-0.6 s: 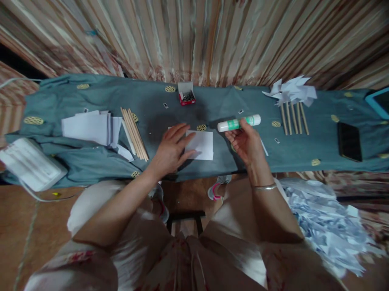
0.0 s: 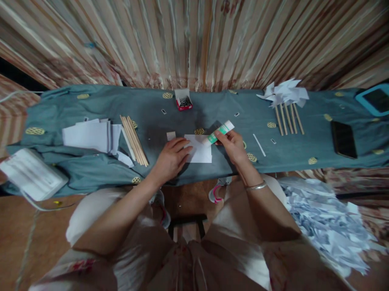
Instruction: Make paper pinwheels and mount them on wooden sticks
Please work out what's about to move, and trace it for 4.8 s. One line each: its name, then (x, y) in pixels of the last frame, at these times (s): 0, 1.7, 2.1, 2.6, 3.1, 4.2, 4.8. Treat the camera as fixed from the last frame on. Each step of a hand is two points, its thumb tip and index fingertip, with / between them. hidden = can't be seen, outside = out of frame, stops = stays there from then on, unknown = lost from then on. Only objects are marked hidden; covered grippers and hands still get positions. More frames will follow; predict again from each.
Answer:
white and green glue stick: (220, 133) (209, 134) (203, 136) (202, 137) (213, 132) (205, 131) (203, 133)
white glue stick cap: (171, 136) (171, 136) (171, 136) (171, 136) (171, 136) (179, 135) (180, 136)
left hand: (187, 155)/(192, 148) (196, 167)/(199, 160) (197, 167)/(200, 161) (197, 169)/(201, 162) (197, 168)/(201, 162) (182, 142)/(182, 133) (182, 142)/(182, 132)
right hand: (214, 132)/(216, 137) (203, 138)/(209, 140) (197, 142)/(204, 141) (196, 145)/(201, 142) (213, 126)/(214, 134) (211, 130)/(211, 129) (208, 133)/(208, 131)

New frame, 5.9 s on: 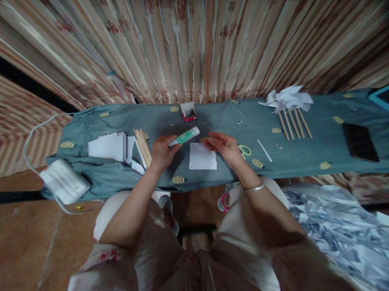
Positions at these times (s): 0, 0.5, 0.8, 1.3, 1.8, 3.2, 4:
white and green glue stick: (186, 136) (173, 131) stops
white glue stick cap: (173, 142) (163, 138) stops
left hand: (180, 144)/(179, 138) (168, 139)/(166, 132) (202, 166)/(200, 157) (203, 168)/(201, 169) (201, 177)/(203, 175) (204, 175)/(208, 172) (203, 174)/(207, 172)
right hand: (208, 139)/(208, 138) (221, 152)/(218, 148) (219, 159)/(211, 156) (218, 166)/(211, 160) (216, 173)/(212, 168) (209, 168)/(209, 166) (210, 169)/(207, 168)

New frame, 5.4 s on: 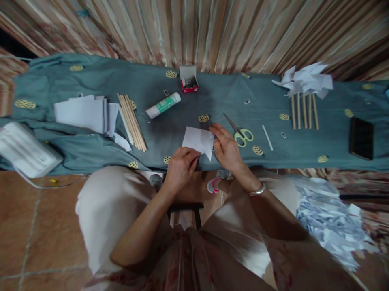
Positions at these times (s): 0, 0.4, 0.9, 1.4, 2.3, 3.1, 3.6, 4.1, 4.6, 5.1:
white pinwheel paper square: (198, 143) (193, 141) (190, 143) (190, 143) (198, 148) (198, 149) (198, 148) (201, 147) stops
left hand: (198, 157)/(202, 154) (186, 152)/(191, 151) (198, 159)/(198, 157) (195, 157)/(196, 158) (196, 166)/(201, 160) (196, 166)/(202, 162) (196, 166)/(202, 162) (196, 162)/(201, 161) (198, 158)/(199, 157) (198, 155)/(197, 156)
right hand: (216, 142)/(207, 129) (215, 140)/(206, 131) (209, 145)/(209, 147) (214, 149)/(207, 142) (203, 157)/(201, 153) (203, 156)/(202, 152) (205, 155)/(202, 155) (204, 157)/(202, 148) (203, 159)/(202, 149) (211, 155)/(207, 155)

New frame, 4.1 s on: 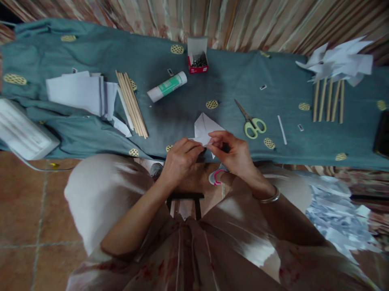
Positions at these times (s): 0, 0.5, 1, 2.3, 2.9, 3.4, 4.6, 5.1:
left hand: (200, 152)/(205, 151) (202, 148)/(203, 148) (203, 145)/(201, 146) (202, 142)/(199, 147) (203, 144)/(199, 147) (202, 146)/(200, 147) (197, 148)/(197, 149) (193, 151)/(195, 150)
right hand: (209, 147)/(207, 138) (208, 149)/(208, 139) (217, 145)/(213, 145) (215, 149)/(203, 140) (213, 149)/(200, 138) (224, 138)/(219, 120) (220, 142)/(218, 143) (210, 151)/(205, 145)

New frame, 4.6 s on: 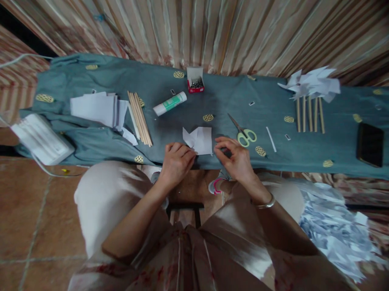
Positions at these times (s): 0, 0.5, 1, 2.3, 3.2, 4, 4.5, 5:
left hand: (196, 155)/(196, 156) (192, 157)/(194, 157) (198, 159)/(203, 153) (198, 157)/(201, 155) (198, 157)/(200, 155) (194, 152)/(196, 148) (204, 159)/(203, 157) (202, 157)/(202, 157)
right hand: (216, 149)/(214, 150) (207, 157)/(203, 152) (203, 150)/(202, 152) (202, 150)/(199, 148) (205, 151)/(196, 148) (215, 144)/(209, 139) (215, 147)/(210, 145) (220, 145)/(214, 142)

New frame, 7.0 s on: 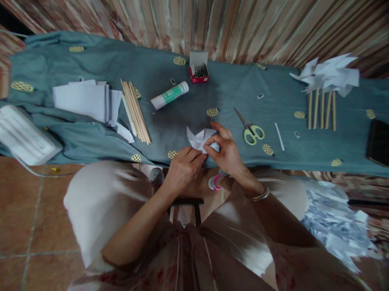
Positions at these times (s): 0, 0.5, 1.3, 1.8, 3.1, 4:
white pinwheel paper square: (202, 142) (202, 143) (201, 142) (200, 141) (203, 142) (212, 116)
left hand: (203, 161)/(206, 157) (203, 160)/(206, 157) (203, 160)/(205, 157) (202, 159)/(205, 157) (200, 160)/(205, 156) (218, 120)/(209, 116)
right hand: (206, 146)/(206, 148) (206, 147)/(205, 145) (210, 149)/(200, 147) (206, 151)/(196, 150) (215, 148)/(213, 132) (227, 130)/(232, 106)

